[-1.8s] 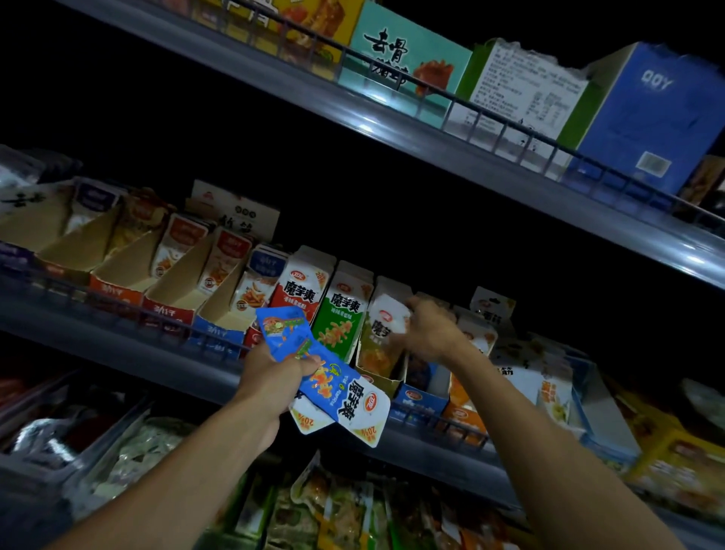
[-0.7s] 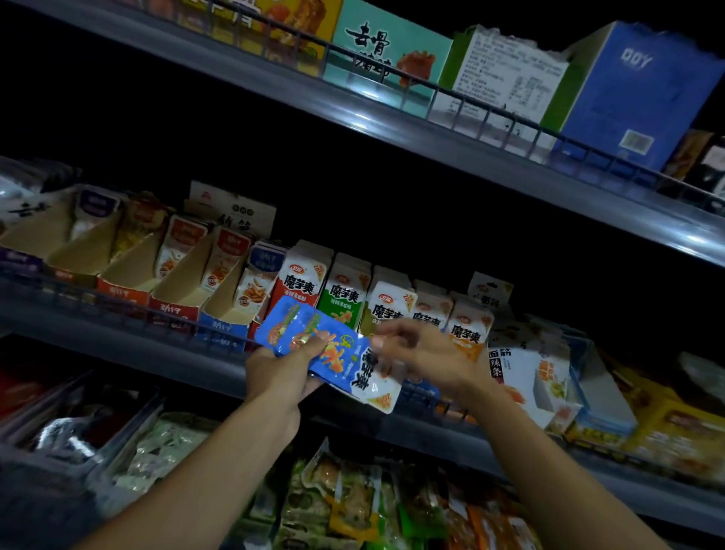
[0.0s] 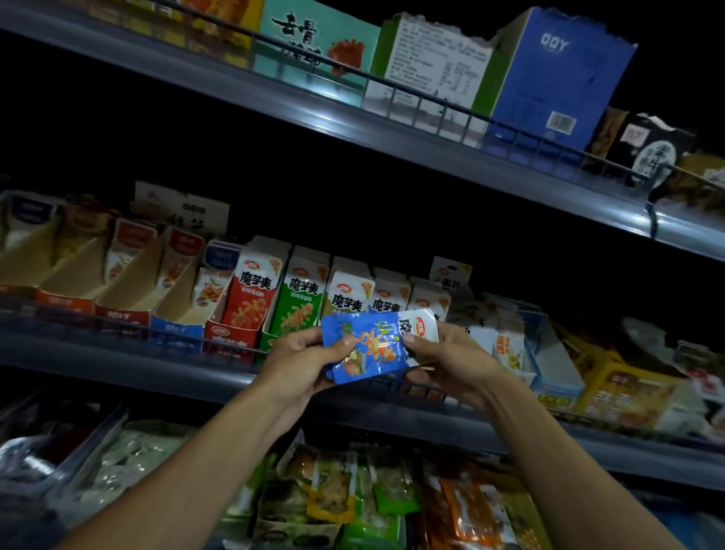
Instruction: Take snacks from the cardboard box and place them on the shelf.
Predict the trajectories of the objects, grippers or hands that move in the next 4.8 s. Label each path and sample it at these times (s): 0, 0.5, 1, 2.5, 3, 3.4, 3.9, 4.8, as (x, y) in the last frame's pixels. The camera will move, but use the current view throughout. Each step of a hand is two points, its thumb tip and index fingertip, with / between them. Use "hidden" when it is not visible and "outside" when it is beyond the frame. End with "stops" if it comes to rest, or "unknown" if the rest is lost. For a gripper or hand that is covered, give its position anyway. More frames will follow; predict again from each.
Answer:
bunch of blue snack packets: (378, 344) (427, 312) (390, 317) (363, 335) hidden hidden hidden hidden
left hand: (355, 341)/(356, 335) (389, 352)/(378, 329) (386, 357)/(374, 344) (88, 491)/(64, 485) outside unknown
right hand: (400, 340)/(399, 338) (443, 302)/(449, 295) (396, 317)/(399, 299) (148, 380)/(161, 357) outside outside outside outside

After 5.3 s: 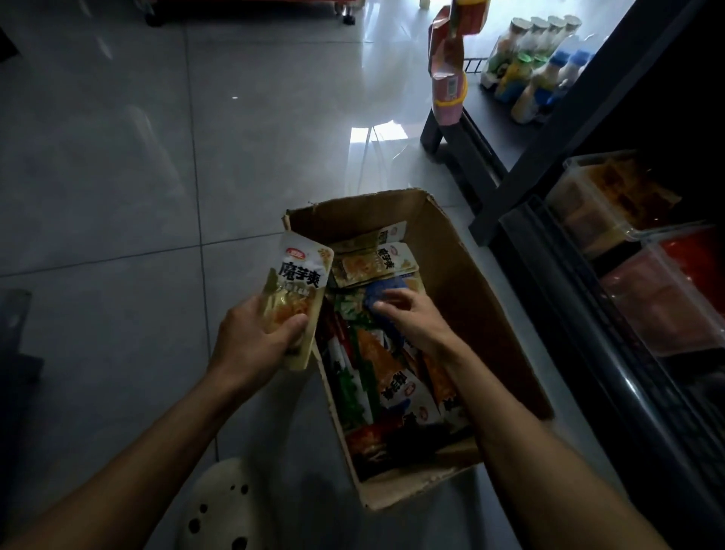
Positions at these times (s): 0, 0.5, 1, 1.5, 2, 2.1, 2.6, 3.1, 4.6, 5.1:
bunch of gold snack packets: (297, 298) (293, 302) (293, 295) (360, 281) (536, 382) (558, 350) (644, 276) outside hidden hidden
bunch of red snack packets: hidden hidden (370, 270) (500, 224) outside outside outside hidden hidden hidden
bunch of green snack packets: hidden hidden (376, 357) (455, 372) (591, 421) (613, 426) (664, 388) outside hidden hidden
left hand: (304, 314)/(297, 307) (302, 316)/(293, 309) (299, 308)/(293, 296) (370, 302)/(369, 288) (591, 382)/(618, 369) (629, 377)/(666, 376) outside unknown
right hand: (372, 307)/(380, 295) (348, 363)/(355, 356) (392, 297)/(387, 299) (499, 273)/(480, 271) (648, 309)/(640, 299) (668, 305)/(654, 303) outside unknown

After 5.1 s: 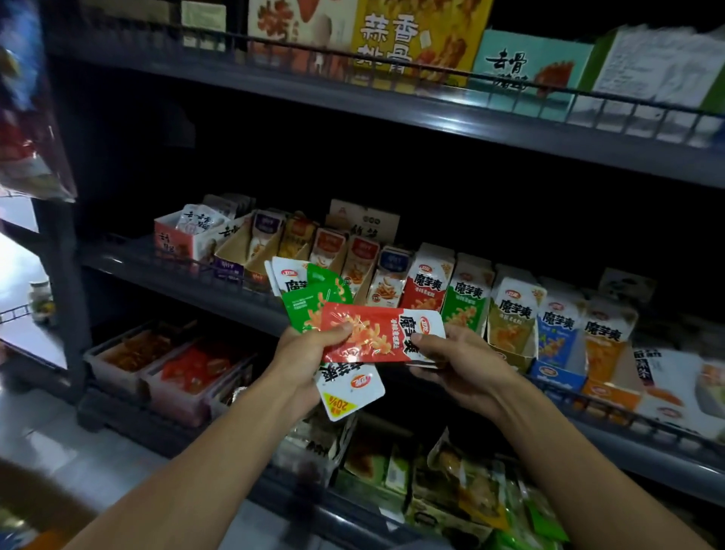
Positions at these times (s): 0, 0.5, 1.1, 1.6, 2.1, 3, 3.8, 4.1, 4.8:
bunch of gold snack packets: (288, 279) (329, 279) (331, 280) (329, 285) (338, 288) (417, 289) (427, 299) (417, 307) (400, 315)
bunch of red snack packets: (381, 335) (460, 280) (422, 293) (420, 292) (420, 291) (432, 283) stops
bunch of green snack packets: (335, 365) (361, 343) (362, 348) (361, 352) (372, 350) (464, 367) (486, 332) (515, 293) (465, 303)
left hand: (357, 330)/(352, 321) (372, 320)/(372, 313) (375, 327)/(373, 320) (373, 334)/(371, 327) (384, 332)/(380, 327) (449, 320)/(429, 324) (463, 337)/(454, 323) (417, 306)/(434, 316) (406, 319)/(420, 324)
right hand: (409, 336)/(406, 330) (480, 277)/(484, 269) (431, 281)/(439, 255) (422, 292)/(437, 259) (421, 268)/(443, 247) (468, 370)/(460, 360) (509, 323)/(506, 324) (536, 286)/(534, 262) (476, 281)/(482, 253)

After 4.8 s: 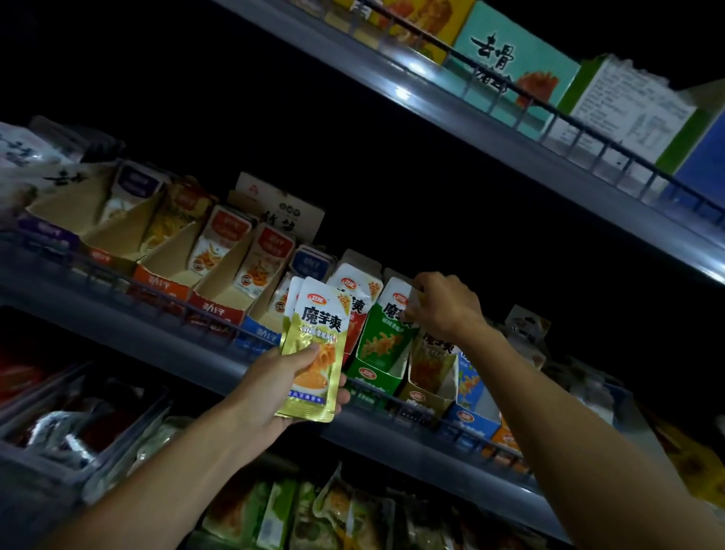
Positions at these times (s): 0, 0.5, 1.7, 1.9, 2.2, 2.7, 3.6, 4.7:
bunch of gold snack packets: (314, 349) (332, 363) (482, 347) (449, 348) (435, 350) (439, 352) (439, 360) (439, 360)
left hand: (318, 347)/(335, 355) (336, 397)/(341, 377) (426, 383)/(421, 368) (426, 395)/(421, 371) (426, 396)/(419, 374) (428, 387)/(422, 358) outside unknown
right hand: (403, 304)/(413, 274) (397, 309)/(413, 280) (499, 346)/(505, 338) (458, 344)/(470, 322) (444, 344)/(457, 313) (448, 334)/(469, 305) outside/(11, 391) outside

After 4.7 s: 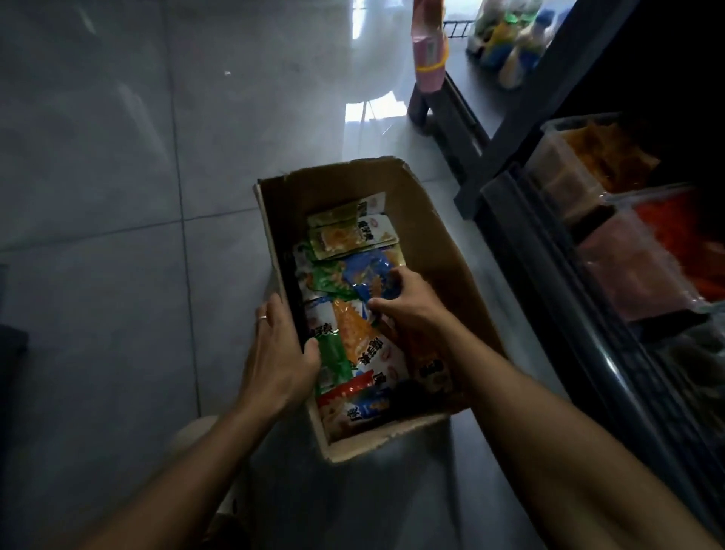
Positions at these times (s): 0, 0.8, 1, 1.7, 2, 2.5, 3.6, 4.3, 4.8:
bunch of blue snack packets: (372, 276) (332, 320) (334, 321) (396, 263) (476, 291) hidden hidden hidden hidden
orange snack packet: (367, 340) (386, 304) (386, 303) (342, 294) (381, 335) (604, 490) hidden hidden hidden
single blue snack packet: hidden hidden hidden (342, 198) (375, 207) (582, 223) hidden hidden hidden
left hand: (317, 334)/(290, 288) (303, 337)/(285, 289) (304, 335)/(288, 286) (341, 254)/(290, 228) (388, 267)/(408, 263) (602, 321)/(590, 311) unknown
right hand: (367, 304)/(381, 277) (334, 354)/(351, 321) (337, 351)/(347, 322) (374, 289)/(369, 264) (427, 303)/(425, 279) outside unknown

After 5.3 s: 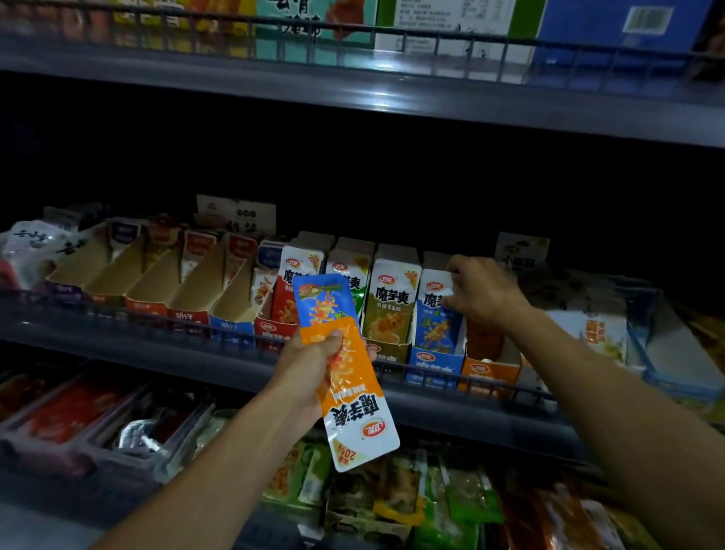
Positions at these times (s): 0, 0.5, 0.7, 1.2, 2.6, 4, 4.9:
orange snack packet: (349, 391) (349, 388) (354, 379) (398, 331) (489, 320) (491, 340) (491, 340)
single blue snack packet: (325, 303) (296, 305) (275, 303) (326, 320) (400, 356) (456, 303) (443, 315)
left hand: (347, 334)/(344, 324) (339, 334)/(325, 322) (327, 335)/(304, 314) (364, 339)/(354, 328) (413, 356)/(405, 345) (433, 364)/(424, 331) (417, 358)/(406, 341)
right hand: (442, 297)/(448, 266) (365, 316)/(380, 297) (364, 387)/(367, 378) (421, 333)/(422, 327) (495, 275)/(503, 272) (463, 292)/(467, 261) (442, 282)/(452, 252)

